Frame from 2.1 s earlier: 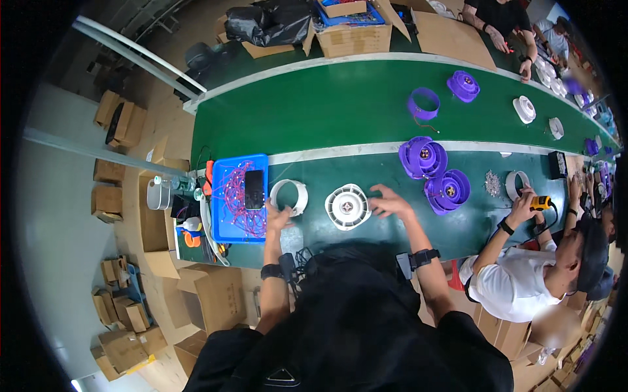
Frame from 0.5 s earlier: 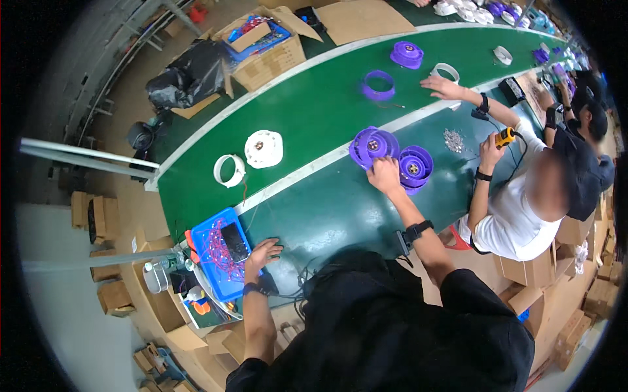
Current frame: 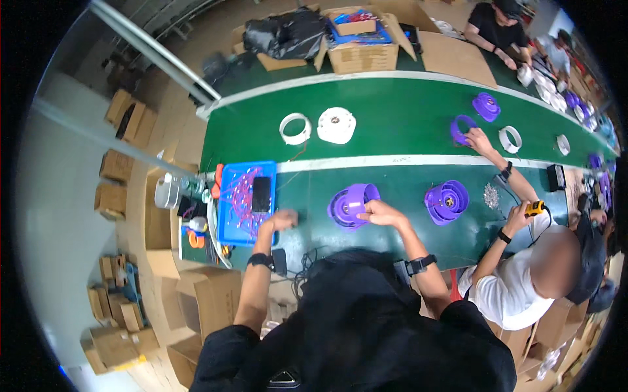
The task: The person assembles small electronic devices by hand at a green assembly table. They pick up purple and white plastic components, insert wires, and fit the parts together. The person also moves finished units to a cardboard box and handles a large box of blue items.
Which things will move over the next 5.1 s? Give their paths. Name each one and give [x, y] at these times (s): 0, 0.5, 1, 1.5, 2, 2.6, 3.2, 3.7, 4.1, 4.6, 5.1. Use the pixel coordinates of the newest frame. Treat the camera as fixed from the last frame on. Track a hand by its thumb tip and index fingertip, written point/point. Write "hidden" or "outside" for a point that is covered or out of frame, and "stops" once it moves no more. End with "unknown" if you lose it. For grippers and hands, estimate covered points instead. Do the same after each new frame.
purple plastic ring with wire: [360, 201] [346, 191] [378, 191] [352, 196] [351, 203] [349, 202] [348, 203] [342, 202] [348, 199] [350, 199] [355, 200]
purple round motor base: [347, 209] [327, 235] [332, 233] stops
left hand: [295, 224]/[297, 219] [329, 227]/[328, 207] [328, 232]/[323, 213] [332, 169]/[338, 159] [340, 183]/[342, 179] [333, 182]/[340, 178] [332, 183]/[338, 178] [338, 195]/[331, 175] [329, 180]/[334, 177] [333, 172]/[338, 170] [323, 183]/[338, 186]
right hand: [359, 217]/[364, 218] [352, 206]/[344, 200] [385, 187]/[376, 179] [360, 192]/[352, 192] [349, 193]/[344, 195] [346, 191]/[342, 196] [344, 193]/[339, 195] [345, 183]/[335, 190] [351, 173]/[339, 191] [346, 185]/[340, 195] [368, 173]/[362, 180]

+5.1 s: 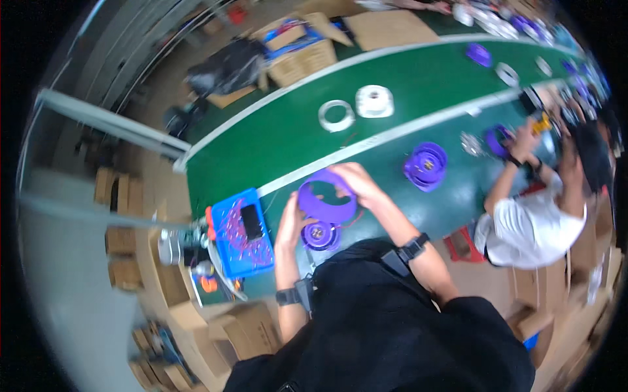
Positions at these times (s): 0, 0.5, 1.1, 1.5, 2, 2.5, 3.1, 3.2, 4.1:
purple plastic ring with wire: [327, 197] [309, 216] [300, 195] [291, 216] [290, 195] [275, 206] [271, 189] [274, 185] [282, 142]
purple round motor base: [320, 234] [320, 234] [320, 234] [320, 234] [320, 234] [320, 234] [331, 227] [333, 223] [311, 125]
left hand: [293, 193]/[310, 191] [282, 200]/[292, 209] [268, 215]/[288, 205] [256, 228]/[274, 234] [265, 222]/[262, 208] [257, 206]/[257, 201] [280, 203]/[280, 195] [280, 200]/[280, 192] [279, 220]/[278, 213]
right hand: [331, 167]/[327, 176] [324, 173]/[314, 175] [305, 194]/[302, 193] [290, 216]/[287, 205] [295, 197]/[290, 205] [354, 211]/[357, 204] [356, 220]/[359, 213] [359, 218]/[361, 210] [337, 180]/[334, 175]

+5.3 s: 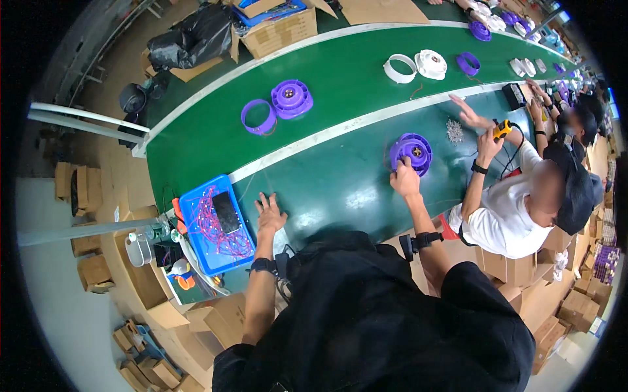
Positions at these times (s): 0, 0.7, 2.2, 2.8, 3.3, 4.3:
purple plastic ring with wire: [413, 153] [316, 170] [241, 205] [269, 202] [268, 200] [278, 204]
purple round motor base: [410, 156] [315, 205] stops
left hand: [285, 215]/[272, 193] [275, 188]/[274, 174] [225, 198]/[221, 186] [236, 196]/[260, 187] [253, 203]/[246, 184] [250, 198]/[259, 188]
right hand: [394, 174]/[398, 166] [333, 171]/[321, 170] [230, 194]/[227, 197] [269, 203]/[258, 202] [258, 204]/[253, 206] [255, 211]/[267, 219]

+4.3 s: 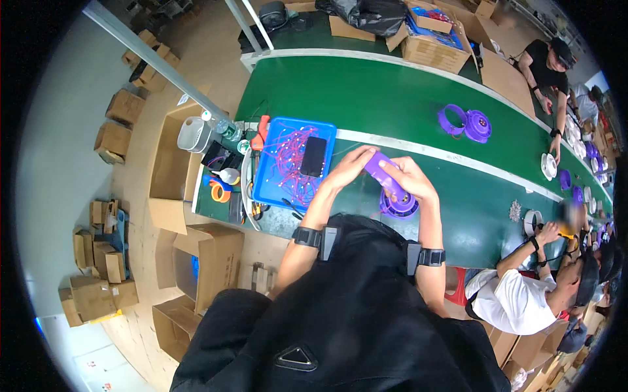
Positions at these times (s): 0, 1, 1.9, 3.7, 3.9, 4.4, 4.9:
purple plastic ring with wire: [387, 175] [357, 150] [442, 123] stops
purple round motor base: [399, 200] [397, 200] [463, 118] stops
purple motor base with ring: hidden hidden hidden outside outside [382, 386] [418, 345]
purple motor base with ring: hidden hidden hidden outside [361, 391] [358, 387] [357, 361]
left hand: [374, 153]/[380, 152] [353, 153]/[356, 148] [304, 172]/[303, 169] [405, 373]/[408, 375] [388, 388]/outside [380, 380]/[379, 381] [409, 342]/[412, 340]
right hand: [384, 163]/[382, 178] [410, 210]/[414, 203] [415, 201]/[409, 195] [358, 387]/outside [359, 383]/[360, 385] [356, 380]/[355, 379] [352, 353]/[348, 357]

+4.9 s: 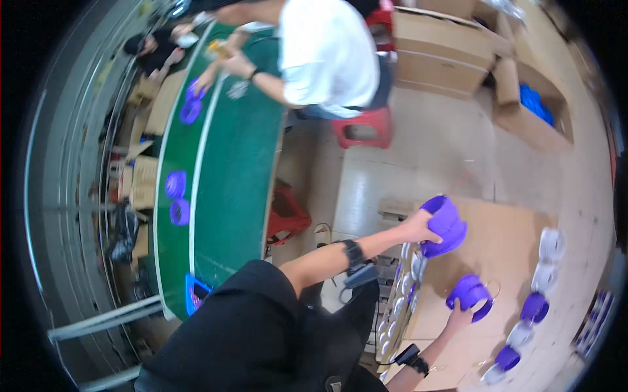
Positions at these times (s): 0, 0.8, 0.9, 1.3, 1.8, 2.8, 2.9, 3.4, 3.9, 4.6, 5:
purple motor base with ring: [443, 226] [207, 227] [205, 225] [198, 236] stops
purple motor base with ring: [470, 298] [232, 193] [226, 192] [218, 199] stops
white motor base with ring: [551, 244] [551, 244] [551, 244] [551, 244] [551, 244] [551, 244] [550, 243] [546, 231] stops
white plastic ring: [548, 276] [548, 276] [548, 276] [548, 276] [548, 276] [548, 276] [548, 276] [547, 263] stops
white round motor base: [543, 277] [543, 277] [543, 277] [543, 277] [543, 277] [543, 277] [543, 277] [541, 264] [539, 260] [537, 266] [536, 264]
left hand: [437, 240]/[436, 232] [217, 240]/[213, 235] [211, 240]/[203, 232] [248, 228]/[247, 226] [401, 228]/[399, 220] [541, 251]/[554, 253] [548, 256]/[562, 245] [546, 248]/[548, 236] stops
right hand: [457, 301]/[464, 304] [242, 209]/[242, 210] [234, 215]/[233, 213] [313, 249]/[314, 243] [438, 330]/[436, 325] [535, 326]/[533, 328] [529, 336]/[523, 340] [524, 318]/[522, 326] [540, 312]/[531, 320] [534, 311]/[528, 316] [528, 314]/[527, 319]

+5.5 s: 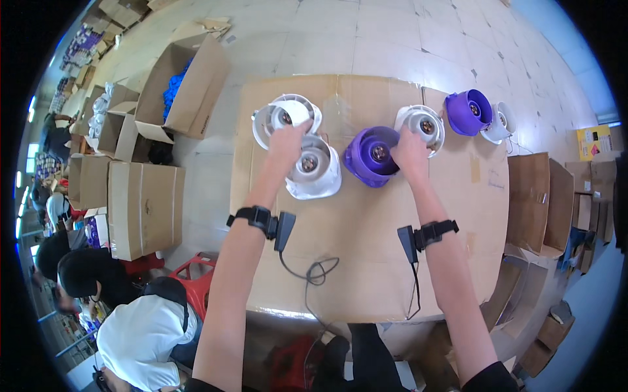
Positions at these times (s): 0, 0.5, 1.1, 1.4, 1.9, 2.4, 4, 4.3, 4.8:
white motor base with ring: [286, 122] [288, 126] [282, 125] [273, 158] [253, 221] outside outside outside outside
white plastic ring: [309, 161] [317, 168] [323, 143] [314, 177] [301, 230] [254, 391] outside outside outside
white round motor base: [314, 171] [318, 176] [330, 157] [322, 191] [312, 236] outside outside stops
purple motor base with ring: [374, 156] [383, 171] [385, 233] [387, 238] [393, 270] [353, 348] outside outside outside
white motor base with ring: [420, 129] [424, 135] [419, 187] [420, 189] [430, 218] [337, 279] outside outside [208, 391]
left hand: [296, 143]/[311, 122] [303, 149]/[312, 131] [303, 133]/[307, 124] [294, 170]/[293, 164] [283, 224]/[277, 215] outside/[227, 386] outside outside outside
right hand: [400, 146]/[404, 135] [410, 159]/[413, 154] [407, 222]/[408, 213] [413, 223]/[411, 213] [426, 255]/[421, 238] [365, 307]/[351, 300] outside outside [220, 390]/[215, 390]

